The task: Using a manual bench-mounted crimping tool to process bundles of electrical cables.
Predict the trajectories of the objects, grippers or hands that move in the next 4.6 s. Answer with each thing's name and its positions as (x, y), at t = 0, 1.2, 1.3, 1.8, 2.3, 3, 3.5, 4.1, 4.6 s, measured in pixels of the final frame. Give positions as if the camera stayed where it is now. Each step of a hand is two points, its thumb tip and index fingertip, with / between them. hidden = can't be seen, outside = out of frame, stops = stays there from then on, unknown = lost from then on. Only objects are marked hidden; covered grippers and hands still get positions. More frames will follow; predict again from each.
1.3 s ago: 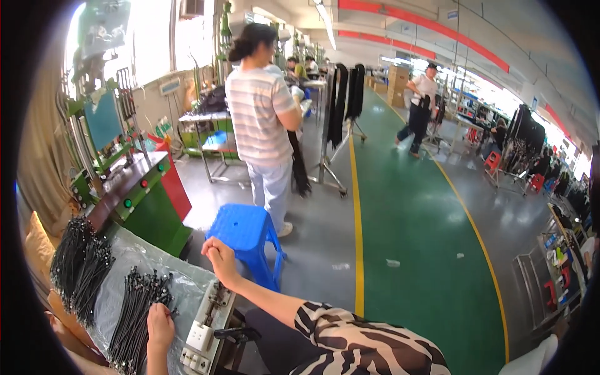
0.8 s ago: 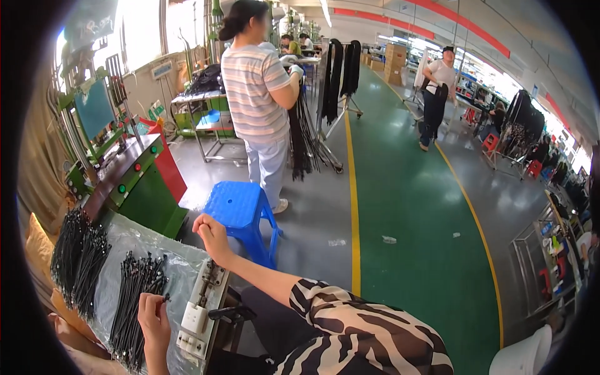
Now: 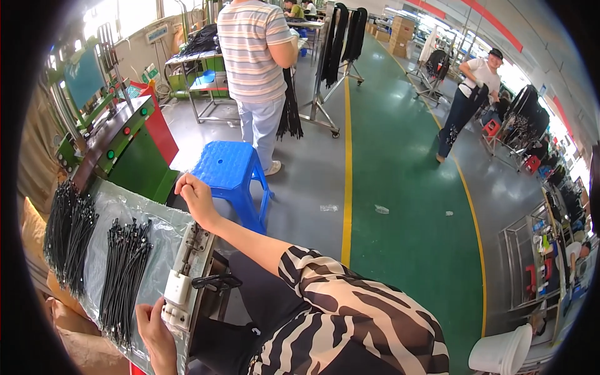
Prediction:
black cable with metal end: (157, 314) (192, 299) (197, 289) (215, 293) (225, 296) (157, 332) (167, 366) (163, 363) (163, 367)
red-handled crimping tool lever: (191, 200) (196, 194) (196, 194) (196, 194) (196, 194) (196, 194) (196, 194) (203, 182) (199, 203)
left hand: (157, 317)/(159, 304) (190, 304)/(186, 297) (194, 300)/(190, 294) (213, 298)/(211, 301) (222, 301)/(223, 295) (158, 344)/(156, 334) (167, 323)/(167, 315) (168, 319)/(170, 305) (171, 325)/(173, 307)
right hand: (185, 187)/(179, 192) (205, 241)/(200, 243) (208, 265)/(200, 263) (226, 295)/(228, 289) (268, 250)/(259, 248) (342, 199)/(345, 186) (227, 217)/(226, 213) (202, 168)/(199, 158) (181, 183)/(175, 184)

